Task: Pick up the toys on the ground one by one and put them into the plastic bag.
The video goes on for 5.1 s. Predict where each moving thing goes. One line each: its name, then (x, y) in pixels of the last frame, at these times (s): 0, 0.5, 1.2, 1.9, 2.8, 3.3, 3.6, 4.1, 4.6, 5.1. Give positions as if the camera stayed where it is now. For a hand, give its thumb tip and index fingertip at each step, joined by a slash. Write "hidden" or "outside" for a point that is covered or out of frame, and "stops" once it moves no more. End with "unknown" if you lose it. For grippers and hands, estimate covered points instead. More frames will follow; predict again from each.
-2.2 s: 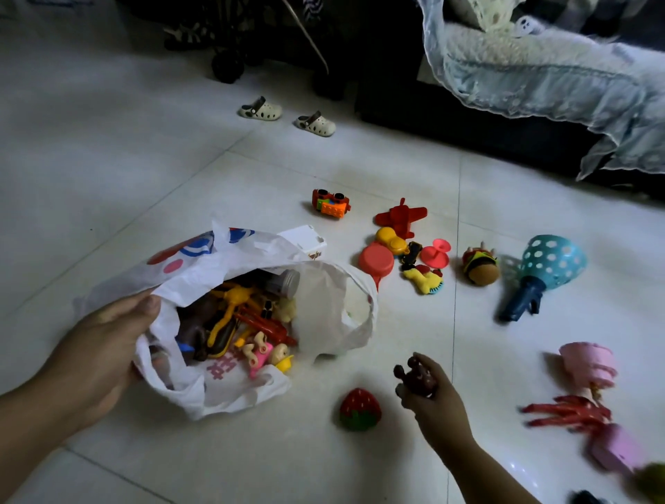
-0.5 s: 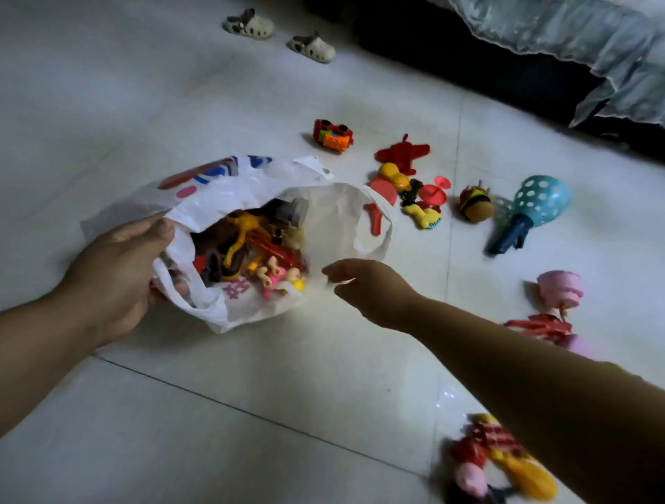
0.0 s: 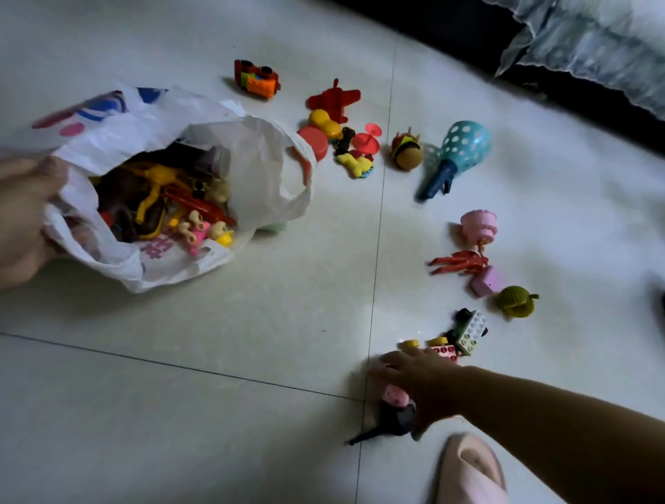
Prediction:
white plastic bag: (148, 181) (158, 182) (140, 173) (112, 163) (45, 104) outside outside outside outside outside
pink pig figure and black antenna toy: (339, 354) (309, 334) (193, 209) (153, 209) (170, 26) stops

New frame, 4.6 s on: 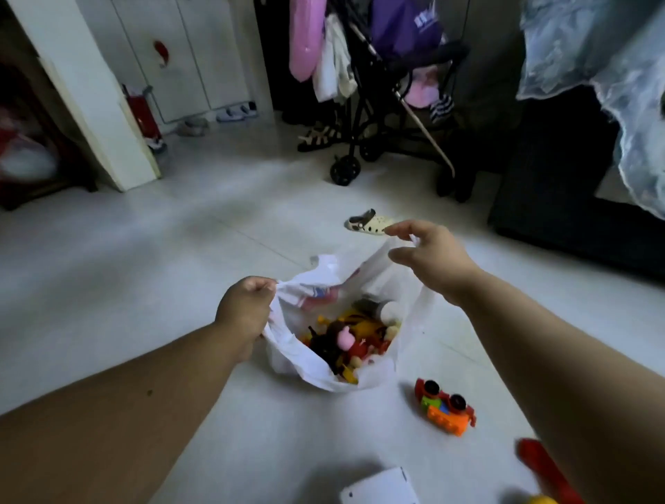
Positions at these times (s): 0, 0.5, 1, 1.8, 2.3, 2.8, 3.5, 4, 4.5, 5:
white plastic bag: (343, 320) (364, 345) (372, 350) (375, 334) (383, 359) (382, 360) (382, 345) (379, 356) (379, 348) (378, 343)
white and pink box toy: (380, 489) (380, 489) outside (321, 334) (328, 330) stops
ring of flash cards: outside outside outside outside outside outside (380, 351) (378, 370) stops
orange block train: (445, 406) (445, 406) (445, 406) (445, 406) (445, 406) (445, 406) (445, 406) (445, 406) (440, 410) (389, 364)
left hand: (270, 285)/(282, 285) (295, 314)/(301, 310) (301, 344)/(306, 325) (306, 322)/(314, 314) (311, 352)/(317, 342) (310, 356)/(315, 340) (308, 332)/(315, 321) (313, 336)/(322, 328) (309, 333)/(316, 327) (314, 332)/(319, 319)
right hand: (391, 249)/(383, 228) (400, 379)/(394, 342) outside/(350, 452) (334, 335)/(343, 324) outside outside (385, 349)/(385, 344) (407, 456)/(396, 449) (442, 419)/(455, 405) (398, 383)/(389, 367)

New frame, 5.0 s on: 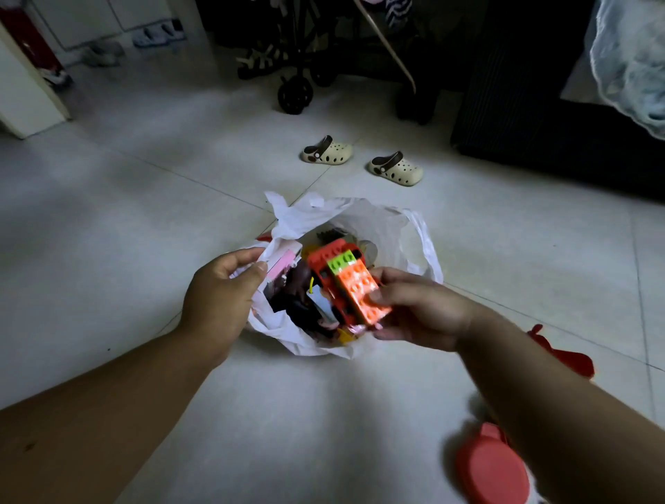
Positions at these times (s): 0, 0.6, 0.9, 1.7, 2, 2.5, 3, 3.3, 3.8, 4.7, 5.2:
white plastic bag: (338, 265) (336, 269) (342, 281) (344, 287) (344, 286) (344, 283) (340, 280) (346, 283) (342, 280) (339, 273) (338, 280)
orange block train: (350, 285) (314, 245) (314, 245) (314, 245) (314, 245) (314, 245) hidden hidden hidden hidden hidden
yellow and blue rounded toy: (521, 423) (521, 423) (521, 423) (436, 423) (453, 444) (389, 347) (330, 252) stops
red toy pan with yellow lid: (492, 471) (492, 471) (492, 471) (492, 471) (492, 471) (492, 471) (492, 471) (412, 495) (371, 429) (300, 264) (307, 276)
left hand: (260, 260)/(266, 245) (247, 262)/(253, 246) (264, 271)/(268, 254) (277, 282)/(277, 262) (276, 280)/(277, 262) (276, 273)/(282, 256) (266, 273)/(269, 254) (271, 277)/(272, 259) (266, 279)/(268, 259) (255, 273)/(261, 255) (253, 276)/(254, 256)
right hand: (361, 303)/(351, 290) (338, 292)/(340, 268) (449, 379)/(440, 330) outside/(410, 406) (438, 425)/(435, 398) (391, 325)/(393, 335) (376, 375)/(371, 336) outside/(395, 442) (378, 438)/(373, 406) (308, 278)/(309, 278) (425, 395)/(414, 344)

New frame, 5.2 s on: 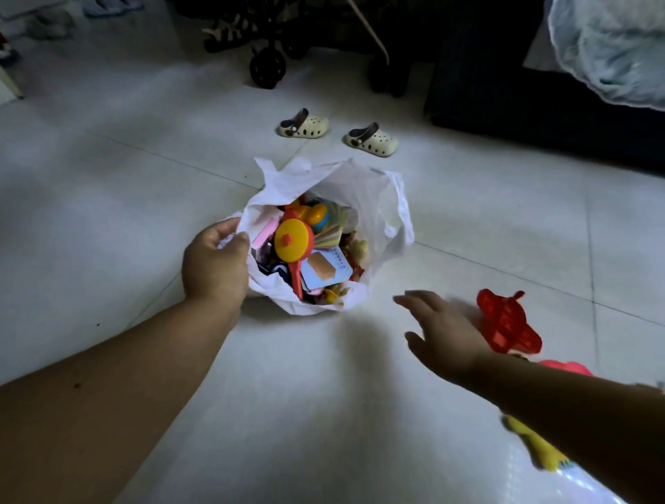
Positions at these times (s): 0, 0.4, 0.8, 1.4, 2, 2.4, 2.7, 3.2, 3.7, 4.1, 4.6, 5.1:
white plastic bag: (322, 234) (329, 239) (332, 241) (327, 235) (308, 227) (332, 227) (370, 206) outside outside outside outside outside
red toy airplane: (507, 322) (499, 319) (406, 338) (316, 250) outside stops
toy hamburger: (653, 409) (653, 409) (653, 409) (653, 409) (653, 409) (653, 409) (653, 409) (653, 409) (653, 409) (653, 409) (622, 404) outside
left hand: (243, 233)/(242, 215) (255, 232)/(254, 215) (262, 235)/(263, 220) (255, 229)/(256, 212) (241, 217)/(245, 200) (268, 195)/(274, 187) (307, 138)/(313, 133) (655, 39)/(652, 47) outside outside outside outside
right hand: (405, 333)/(394, 292) (468, 357)/(507, 294) (406, 365)/(400, 318) (325, 238)/(315, 238) (333, 199)/(327, 176) (390, 152)/(393, 164) (464, 90)/(458, 97) outside outside outside (613, 390)/(638, 398) outside

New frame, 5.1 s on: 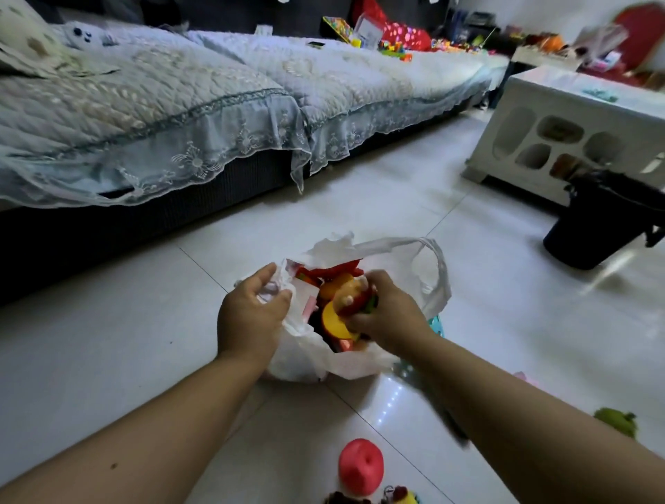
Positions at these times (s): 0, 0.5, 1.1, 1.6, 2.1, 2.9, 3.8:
white plastic bag: (348, 309) (350, 315) (358, 318) (356, 319) (350, 317) (357, 318) (360, 319)
toy hamburger: (355, 297) (347, 342) stops
yellow plush toy: (401, 496) (401, 496) (382, 488) (368, 427) (332, 292) (347, 306) (347, 306)
red spinning top toy: (361, 466) (361, 466) (361, 466) (361, 454) (361, 376) (362, 285) (362, 285)
black and yellow toy car: (346, 499) (346, 499) (346, 499) (346, 499) (346, 499) (345, 498) (317, 314)
left hand: (283, 283)/(270, 258) (294, 288)/(283, 262) (299, 291)/(287, 264) (299, 293)/(289, 268) (301, 286)/(291, 261) (301, 299)/(294, 271) (318, 300)/(303, 260)
right hand: (343, 315)/(354, 277) (396, 448)/(386, 431) outside/(383, 459) (362, 445)/(367, 416) (330, 311)/(341, 272) (361, 495)/(352, 471) (390, 366)/(388, 344)

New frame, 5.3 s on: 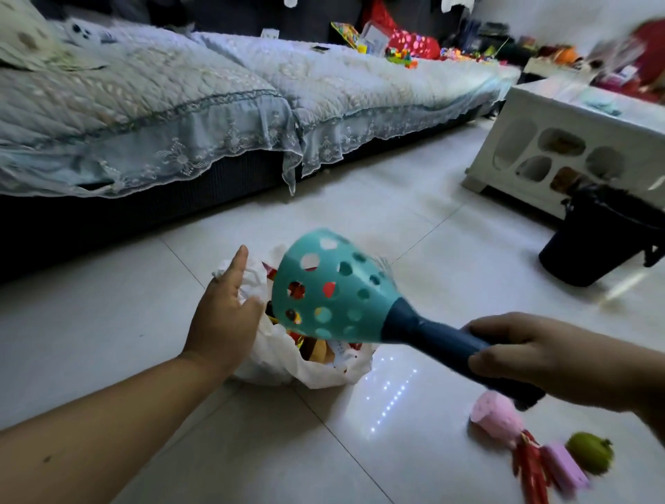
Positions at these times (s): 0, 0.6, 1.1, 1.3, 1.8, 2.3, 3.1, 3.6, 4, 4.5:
white plastic bag: (301, 338) (301, 314) (309, 302) (310, 296) (315, 304) (500, 287) (584, 327) (576, 325) (580, 311) (584, 318)
teal ball catcher with navy handle: hidden (367, 292) (319, 268) (314, 268) (545, 295) stops
red action figure: (531, 468) (531, 468) (531, 468) (531, 468) (531, 468) (531, 468) (531, 468) (534, 464) (572, 436) (580, 447)
pink rectangular block: (564, 468) (564, 468) (564, 468) (564, 468) (564, 468) (564, 468) (564, 468) (564, 468) (555, 454) (560, 465)
left hand: (258, 292)/(245, 240) (238, 290)/(248, 249) (247, 303)/(256, 244) (243, 297)/(245, 242) (269, 272)/(268, 223) (454, 212)/(457, 180) (520, 298)/(532, 271) (527, 298)/(538, 263) (534, 274)/(549, 242) (529, 282)/(548, 249)

